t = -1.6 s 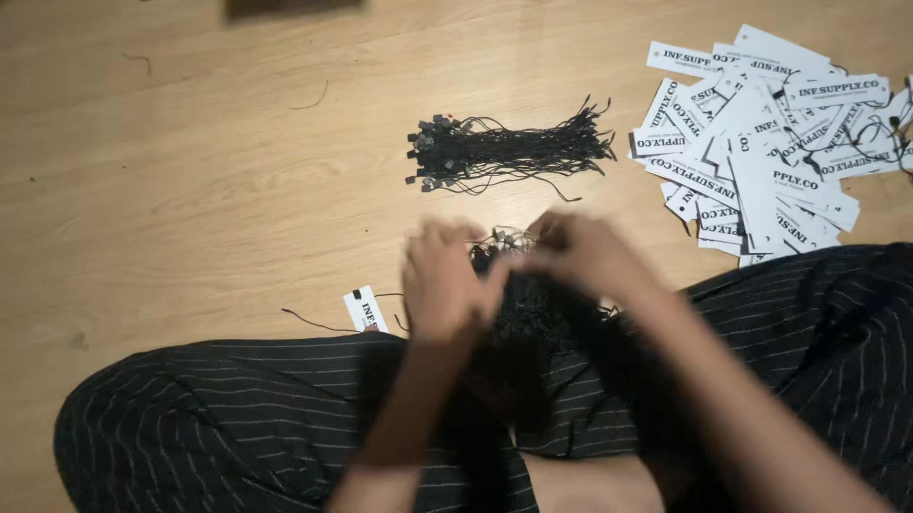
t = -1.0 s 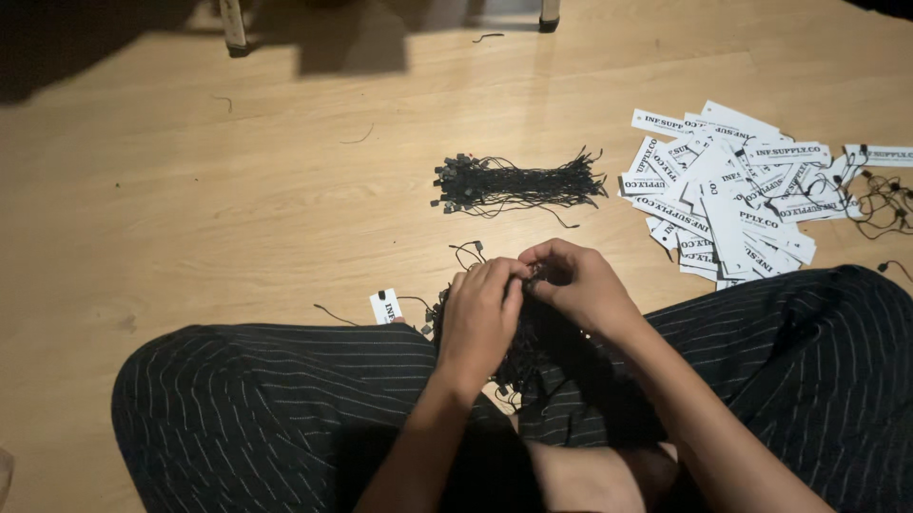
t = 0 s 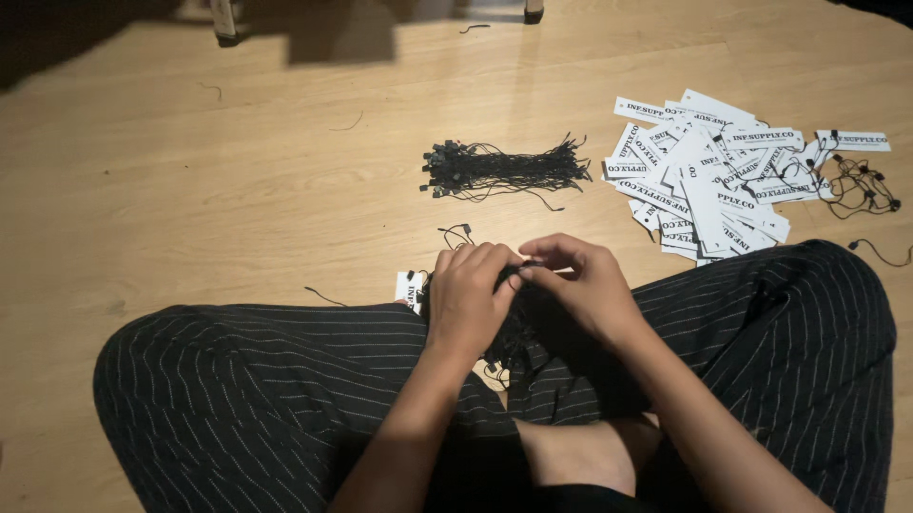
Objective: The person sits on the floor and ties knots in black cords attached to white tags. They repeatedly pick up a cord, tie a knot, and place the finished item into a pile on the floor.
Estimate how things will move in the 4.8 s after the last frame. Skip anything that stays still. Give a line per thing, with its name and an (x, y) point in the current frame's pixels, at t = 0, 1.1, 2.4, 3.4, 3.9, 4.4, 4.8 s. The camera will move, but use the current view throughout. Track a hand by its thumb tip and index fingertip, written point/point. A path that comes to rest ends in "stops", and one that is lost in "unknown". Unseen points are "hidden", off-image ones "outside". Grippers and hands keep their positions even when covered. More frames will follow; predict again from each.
left hand: (520, 281)/(518, 268) (515, 286)/(523, 272) (516, 297)/(508, 260) (519, 281)/(515, 278) (508, 285)/(507, 278) (513, 308)/(511, 290) (513, 288)/(512, 284)
right hand: (519, 276)/(520, 246) (523, 281)/(521, 272) (518, 301)/(515, 288) (525, 265)/(520, 266) (517, 285)/(510, 274) (533, 307)/(533, 296) (543, 282)/(532, 272)

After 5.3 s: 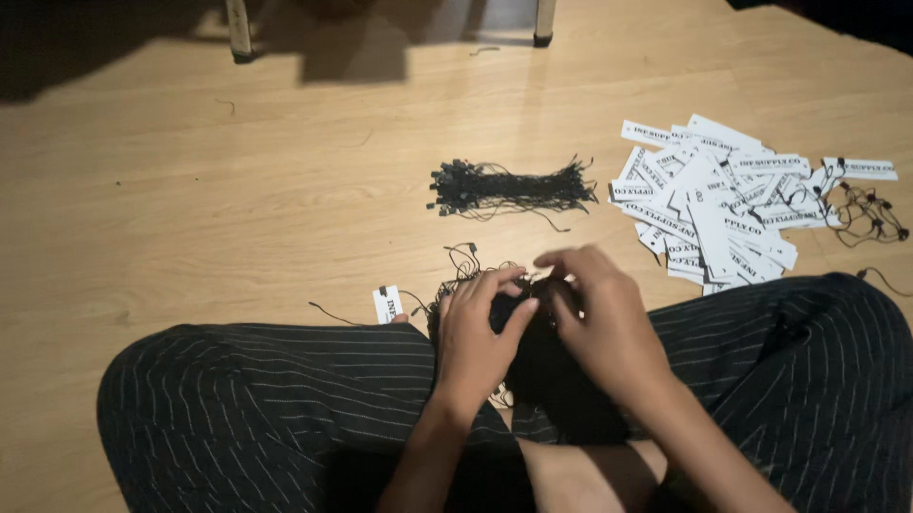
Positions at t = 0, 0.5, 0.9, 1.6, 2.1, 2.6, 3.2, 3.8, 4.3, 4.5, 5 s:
black cord with plastic fastener: hidden (551, 277) (552, 283) (568, 287) (579, 244) (558, 267) (568, 270) (371, 283) (552, 290) (555, 291) (560, 296)
left hand: (535, 301)/(525, 275) (509, 284)/(513, 281) (507, 283)/(510, 261) (535, 294)/(538, 291) (510, 307)/(507, 295) (567, 296)/(561, 229) (531, 269)/(548, 288) (397, 258)/(395, 233) (565, 312)/(567, 299) (568, 317)/(569, 310) (573, 302)/(572, 301)
right hand: (557, 292)/(539, 261) (583, 282)/(572, 267) (576, 297)/(569, 284) (594, 275)/(590, 266) (645, 188)/(653, 177) (561, 270)/(551, 253) (613, 265)/(604, 249) (668, 240)/(672, 227) (563, 297)/(561, 284) (571, 302)/(565, 288) (595, 296)/(563, 295)

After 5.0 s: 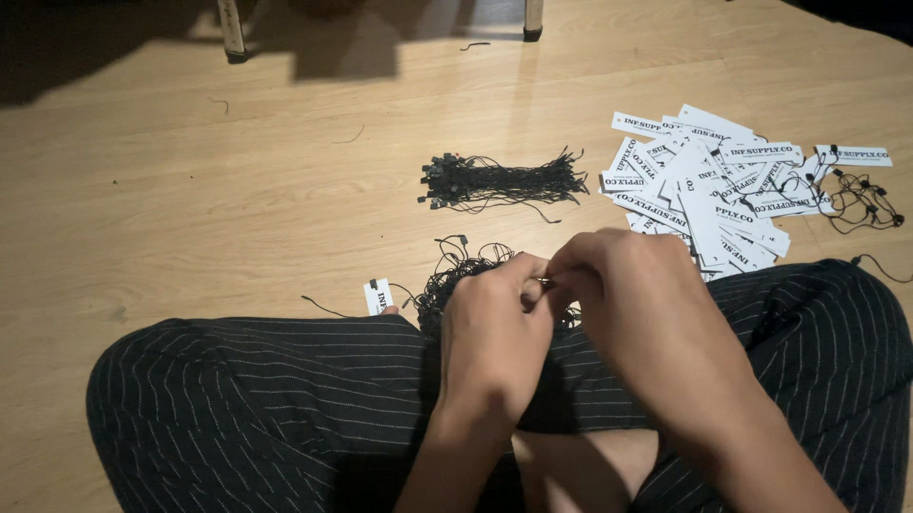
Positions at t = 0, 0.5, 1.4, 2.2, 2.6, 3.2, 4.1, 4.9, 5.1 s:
black cord with plastic fastener: (544, 282) (545, 251) (528, 240) (517, 238) (513, 251) (534, 257) (524, 242) (518, 258) (515, 258)
left hand: (558, 289)/(556, 287) (563, 256)/(568, 250) (442, 233)/(463, 235) (504, 214)/(509, 234) (514, 232)/(519, 253) (529, 233)/(517, 280) (509, 226)/(489, 253) (514, 238)/(486, 268) (511, 238)/(480, 278)
right hand: (577, 280)/(546, 281) (565, 235)/(542, 195) (603, 237)/(596, 255) (538, 244)/(528, 268) (524, 265)/(525, 265) (569, 270)/(563, 267) (530, 254)/(538, 254) (518, 271)/(510, 282) (519, 267)/(511, 260)

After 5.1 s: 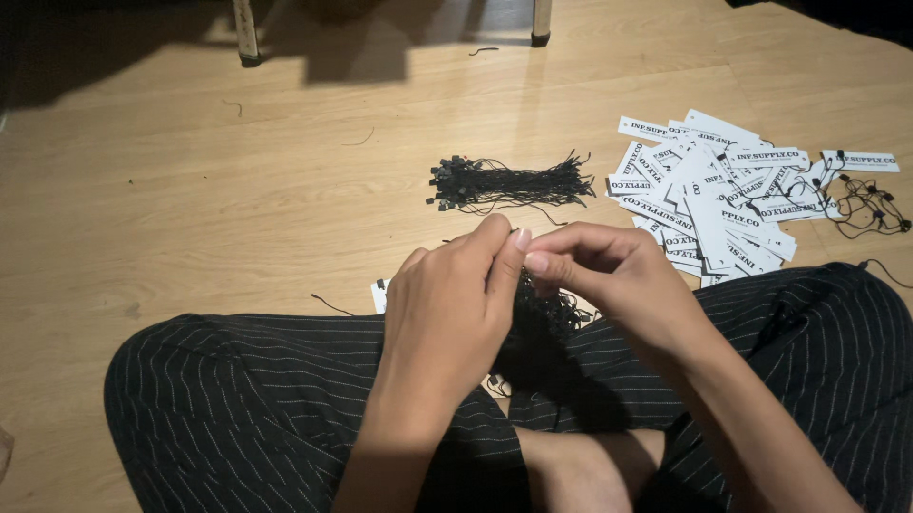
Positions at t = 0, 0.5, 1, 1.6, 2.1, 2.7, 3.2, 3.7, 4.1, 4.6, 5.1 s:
black cord with plastic fastener: (525, 256) (506, 205) (518, 249) (511, 257) (502, 259) (519, 242) (525, 234) (514, 255) (527, 259) (522, 248) (552, 239)
left hand: (522, 237)/(491, 276) (423, 190)/(418, 245) (510, 225)/(486, 274) (502, 234)/(476, 286) (472, 219)/(466, 275) (509, 224)/(476, 283) (498, 212)/(469, 278) (509, 229)/(484, 284) (518, 235)/(488, 285) (521, 244)/(495, 274) (541, 249)/(504, 285)
right hand: (529, 266)/(521, 259) (615, 206)/(621, 237) (522, 267)/(516, 251) (522, 273)/(510, 264) (537, 289)/(550, 306) (525, 260)/(518, 249) (547, 248)/(541, 235) (517, 268)/(507, 259) (523, 277)/(531, 268) (529, 260)/(522, 252) (567, 232)/(561, 238)

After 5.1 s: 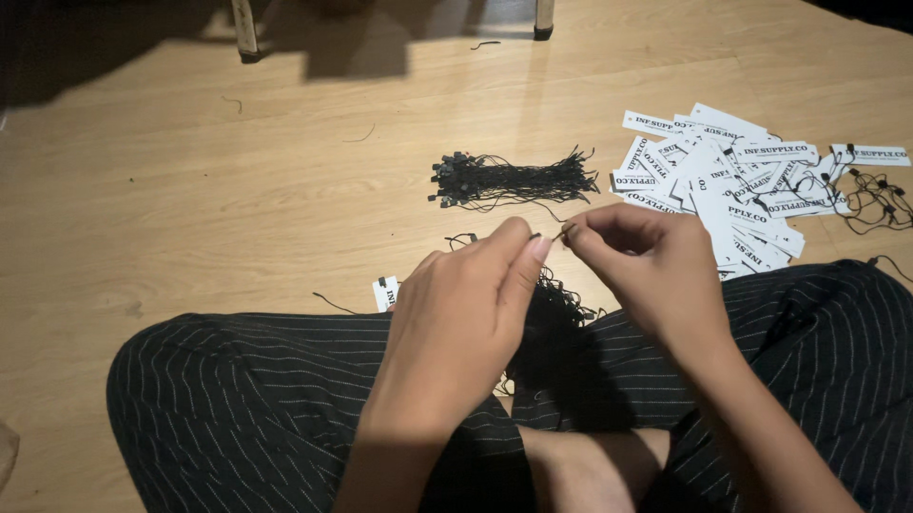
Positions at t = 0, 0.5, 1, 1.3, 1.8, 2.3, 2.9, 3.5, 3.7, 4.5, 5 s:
black cord with plastic fastener: (555, 237) (536, 262) (533, 257) (551, 257) (544, 228) (411, 221) (501, 262) (515, 188) (519, 172) hidden hidden
left hand: (545, 248)/(507, 284) (531, 253)/(499, 295) (523, 250)/(494, 288) (537, 244)/(502, 287) (500, 220)/(482, 266) (387, 213)/(405, 218) (481, 234)/(477, 274) (431, 178)/(429, 218) (445, 158)/(446, 188) (431, 167)/(415, 177) (464, 203)/(466, 207)
right hand: (570, 230)/(564, 235) (529, 284)/(515, 258) (534, 273)/(536, 260) (567, 263)/(572, 267) (644, 203)/(631, 237) (693, 190)/(656, 164) (484, 285)/(468, 278) (603, 193)/(609, 204) (591, 170)/(598, 176) (557, 211)/(550, 193) (532, 309)/(543, 302)

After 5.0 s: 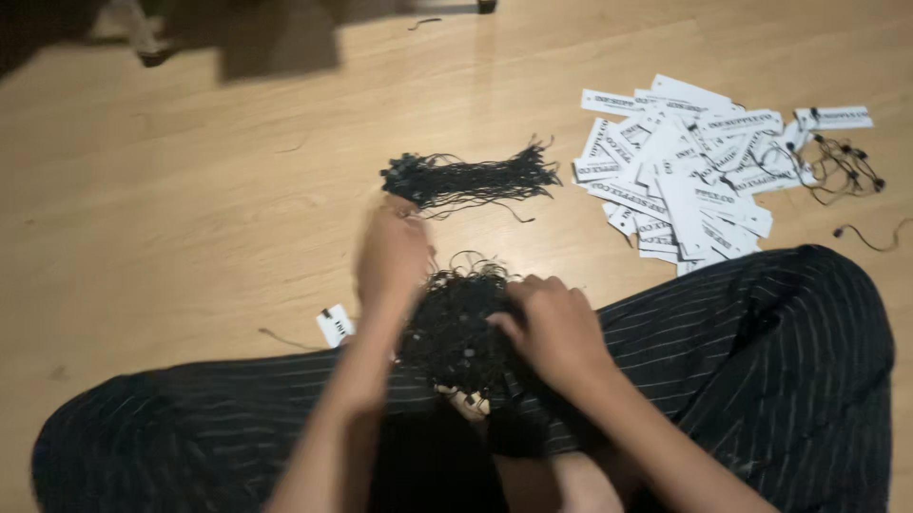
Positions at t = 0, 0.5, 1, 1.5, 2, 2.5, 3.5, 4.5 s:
left hand: (414, 217)/(419, 217) (480, 316)/(484, 301) (501, 326)/(500, 306) (486, 318)/(488, 305) (479, 325)/(485, 313) (491, 322)/(497, 313) (480, 336)/(491, 303) (496, 318)/(501, 309)
right hand: (498, 321)/(510, 310) (525, 316)/(514, 290) (512, 331)/(518, 316) (504, 317)/(490, 291) (493, 331)/(494, 286) (502, 325)/(491, 286) (517, 320)/(504, 294) (508, 327)/(501, 300)

